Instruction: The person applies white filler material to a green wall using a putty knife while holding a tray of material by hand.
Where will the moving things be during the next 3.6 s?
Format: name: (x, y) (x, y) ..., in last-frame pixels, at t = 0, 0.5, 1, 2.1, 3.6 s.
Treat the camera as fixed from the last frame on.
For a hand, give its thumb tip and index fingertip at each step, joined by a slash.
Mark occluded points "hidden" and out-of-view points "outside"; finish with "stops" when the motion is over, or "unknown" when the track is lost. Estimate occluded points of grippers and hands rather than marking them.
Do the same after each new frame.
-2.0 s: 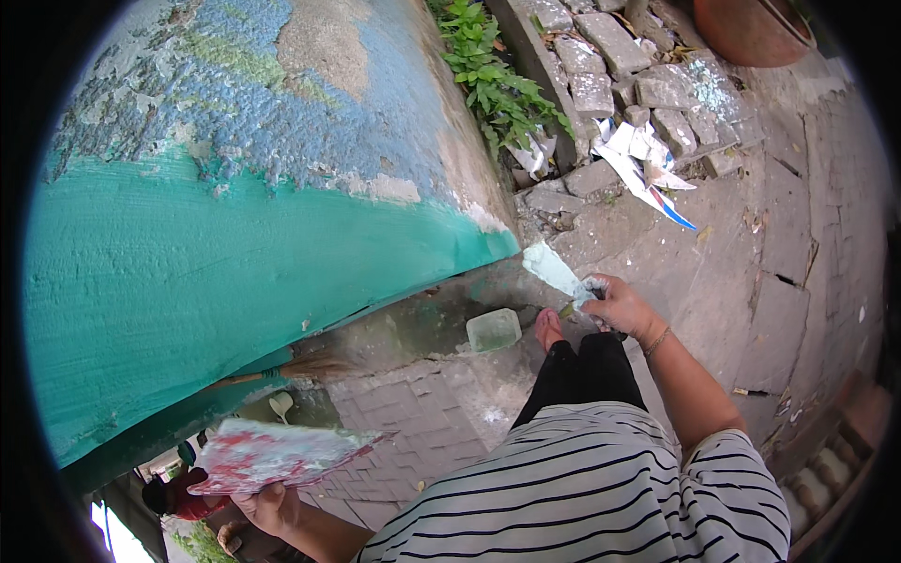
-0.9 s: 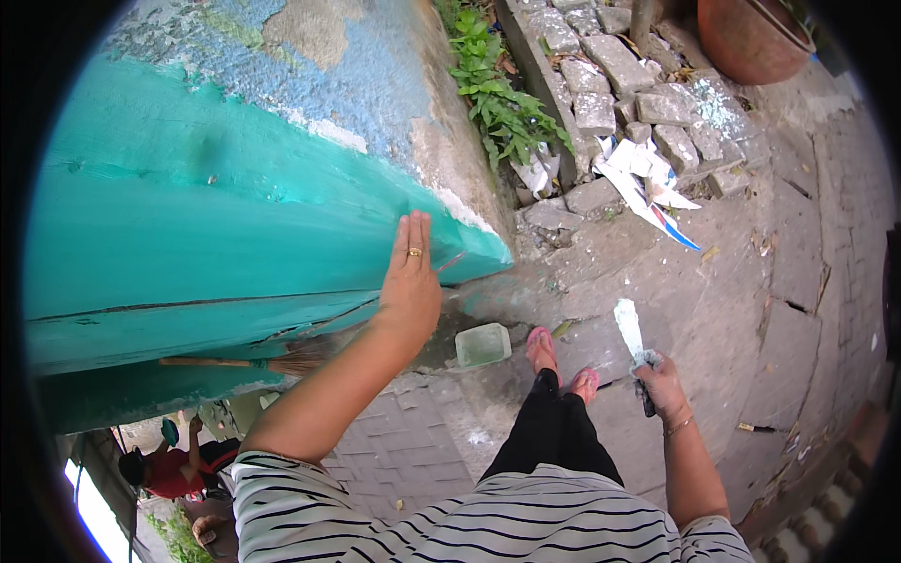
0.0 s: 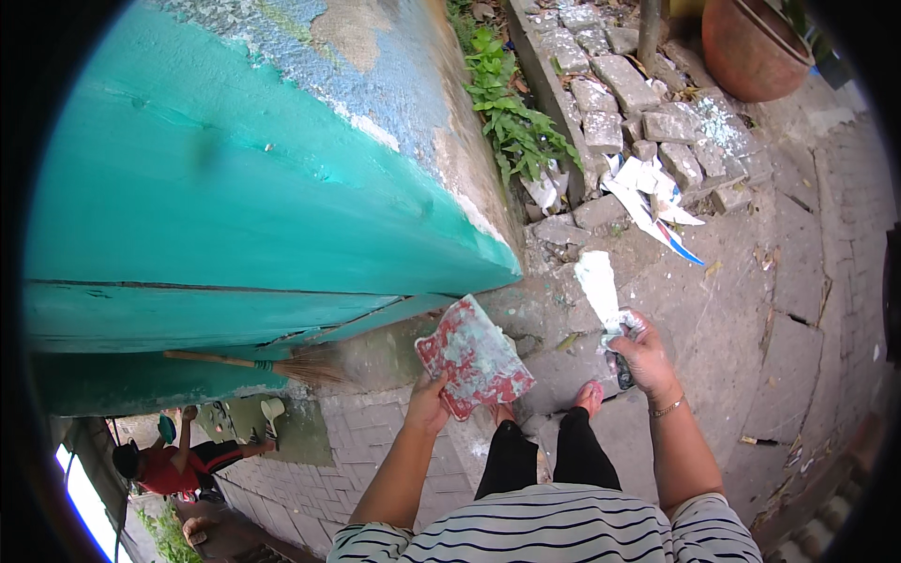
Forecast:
putty knife: (607, 312) (506, 297) (472, 263) (520, 271) (480, 252)
red filler-smeared tray: (474, 358) (445, 410) (443, 405) (452, 401) (471, 402)
left hand: (449, 372)/(449, 355) (421, 422)/(428, 404) (418, 417)/(425, 397) (425, 409)/(438, 393) (444, 408)/(455, 392)
right hand: (608, 342)/(603, 323) (502, 329)/(503, 292) (470, 305)/(475, 261) (520, 302)/(519, 277) (493, 297)/(488, 253)

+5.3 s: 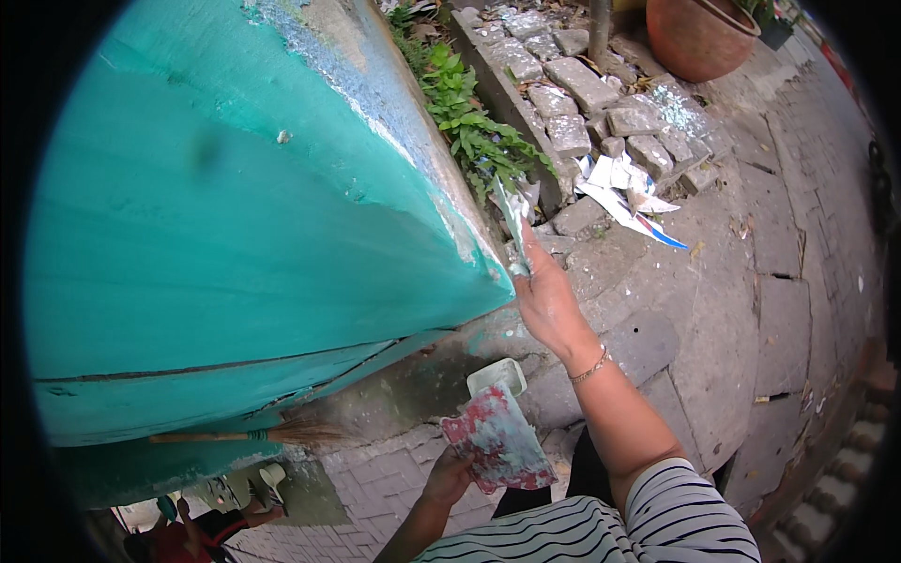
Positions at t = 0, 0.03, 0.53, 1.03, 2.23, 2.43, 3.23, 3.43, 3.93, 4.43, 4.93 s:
putty knife: (515, 229) (497, 215) (471, 240) (455, 248) (403, 120) (376, 220) (461, 287) (522, 249) (418, 286) (618, 148) (540, 248)
red filler-smeared tray: (497, 439) (497, 440) (502, 440) (503, 438) (494, 424) (488, 440) (460, 442) (458, 435) (475, 435) (453, 449) (463, 444)
left hand: (473, 455)/(479, 435) (472, 454)/(479, 435) (479, 455)/(483, 433) (481, 453)/(485, 430) (469, 444)/(467, 416) (462, 452)/(461, 424) (438, 464)/(437, 437) (433, 457)/(432, 429) (449, 457)/(446, 424) (431, 473)/(428, 443) (437, 472)/(437, 438)
right hand: (512, 278)/(509, 235) (502, 275)/(500, 211) (496, 294)/(473, 244) (483, 298)/(462, 247) (421, 294)/(392, 124) (404, 341)/(390, 209) (464, 277)/(461, 319) (532, 247)/(519, 270) (452, 357)/(429, 269) (635, 186)/(589, 213) (540, 251)/(526, 263)

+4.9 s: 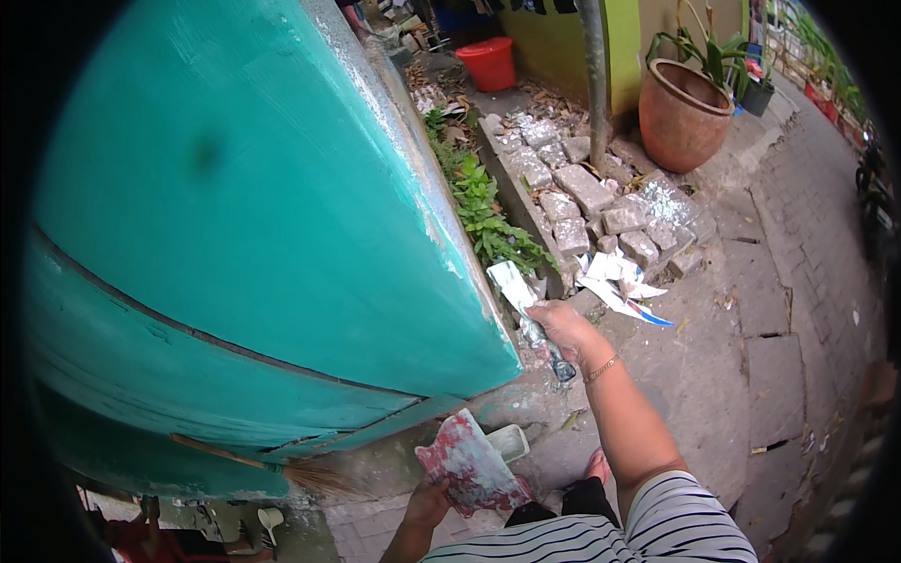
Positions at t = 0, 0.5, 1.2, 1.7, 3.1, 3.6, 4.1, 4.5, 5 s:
putty knife: (525, 310) (466, 286) (500, 269) (478, 306) (460, 256) (474, 257) (488, 267) (521, 316) (476, 283)
red filler-smeared tray: (470, 463) (480, 457) (494, 455) (491, 464) (477, 455) stops
left hand: (447, 481)/(449, 459) (460, 472)/(459, 452) (475, 472)/(473, 451) (474, 481)/(474, 463) (457, 472)/(456, 453) (458, 473)/(458, 454) stops
right hand: (524, 311)/(517, 319) (489, 335)/(473, 280) (515, 291)/(494, 280) (478, 312)/(476, 318) (480, 300)/(459, 231) (484, 297)/(465, 258) (527, 318)/(486, 269) (534, 353)/(528, 307) (506, 285)/(487, 272)

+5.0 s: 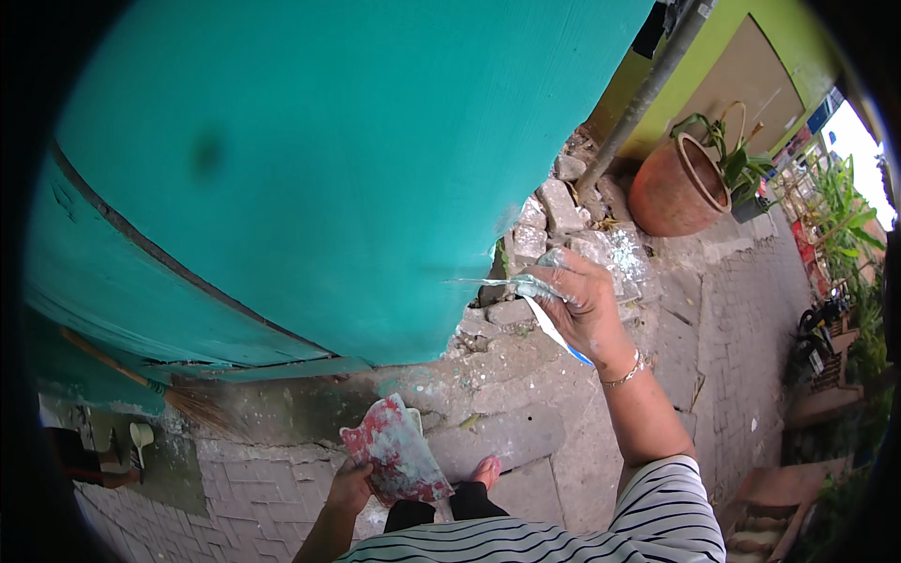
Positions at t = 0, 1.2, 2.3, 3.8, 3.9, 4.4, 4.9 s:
putty knife: (504, 281) (513, 268) (535, 266) (397, 438) (400, 435) (400, 431) (406, 428)
red filler-smeared tray: (396, 452) (415, 462) (402, 466) (355, 485) (354, 486) (354, 492) (362, 491)
left hand: (372, 466)/(374, 445) (395, 479)/(395, 459) (379, 483)/(380, 462) (340, 488)/(340, 479) (338, 489)/(339, 481) (338, 492)/(340, 487) (347, 492)/(349, 486)
right hand: (535, 297)/(527, 277) (542, 292)/(552, 285) (552, 299)/(553, 288) (396, 444)/(394, 448) (401, 439)/(399, 441) (396, 432)/(397, 432) (405, 434)/(404, 432)

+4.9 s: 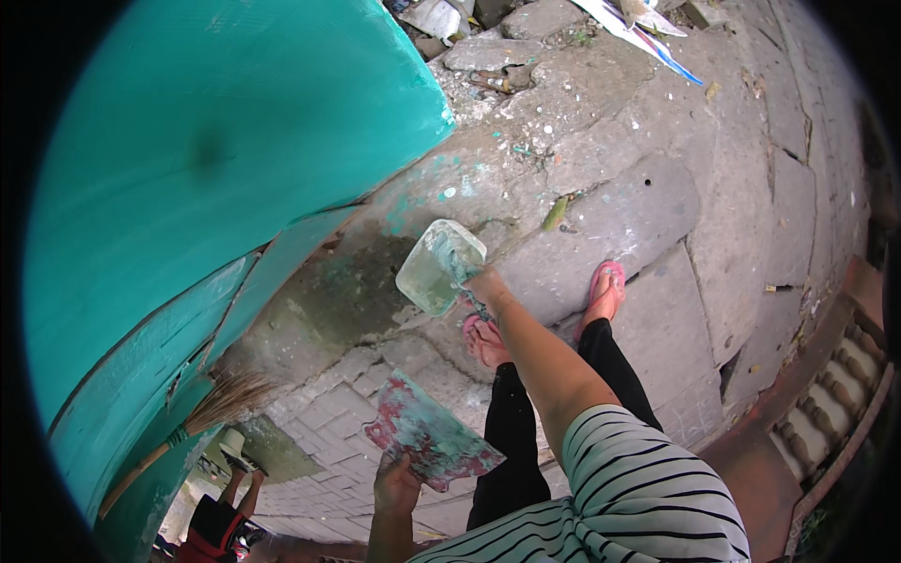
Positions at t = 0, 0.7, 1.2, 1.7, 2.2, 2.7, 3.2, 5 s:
putty knife: (458, 270) (472, 279) (605, 132) outside (126, 42) (285, 88) (497, 75) hidden
red filler-smeared tray: (429, 434) (445, 425) (451, 414) (452, 423) (459, 437) (459, 421) (464, 421) (436, 432)
left hand: (407, 455)/(408, 432) (422, 450)/(420, 421) (427, 443)/(429, 412) (429, 448)/(434, 416) (431, 453)/(437, 423) (432, 453)/(439, 419) (435, 456)/(441, 418) (402, 474)/(403, 426)
right hand: (460, 281)/(458, 278) (503, 299)/(485, 292) (634, 303)/(586, 154) (448, 453)/outside unknown

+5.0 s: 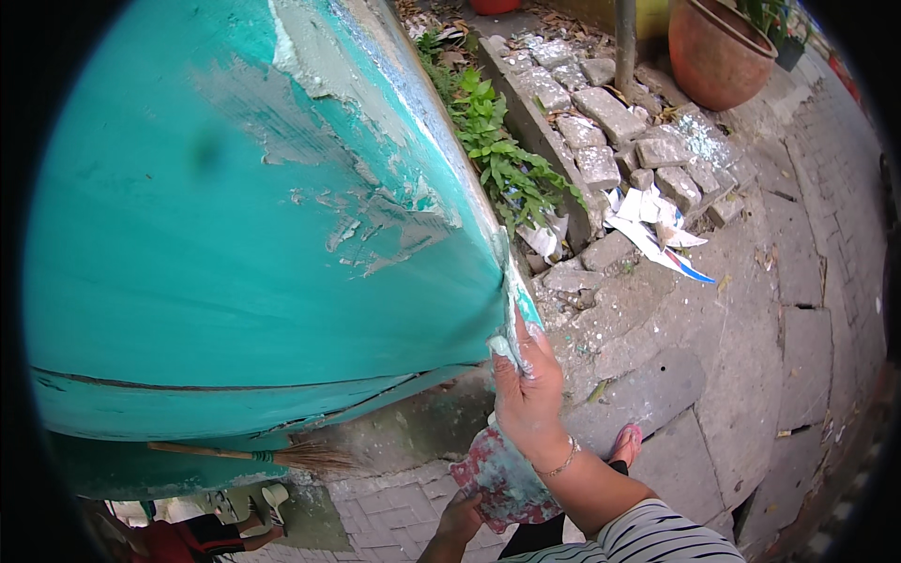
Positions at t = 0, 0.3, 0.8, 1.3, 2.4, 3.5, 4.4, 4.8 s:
putty knife: (510, 310) (515, 340) (509, 279) (514, 285) (546, 334) (509, 222) (532, 289) (550, 277)
red filler-smeared tray: (504, 479) (505, 478) (510, 478) (523, 473) (520, 482) (547, 472) (533, 477) (523, 483)
left hand: (480, 494)/(486, 476) (481, 492)/(488, 474) (486, 493)/(492, 475) (499, 487)/(504, 469) (500, 498)/(506, 482) (531, 491)/(529, 474) (513, 496)/(514, 476) (503, 501)/(503, 478)
right hand: (499, 351)/(510, 301) (512, 378)/(518, 331) (541, 336)/(528, 279) (563, 336)/(538, 285) (585, 335)/(571, 318) (537, 219)/(527, 211) (586, 296)/(568, 272) (617, 305)/(605, 275)

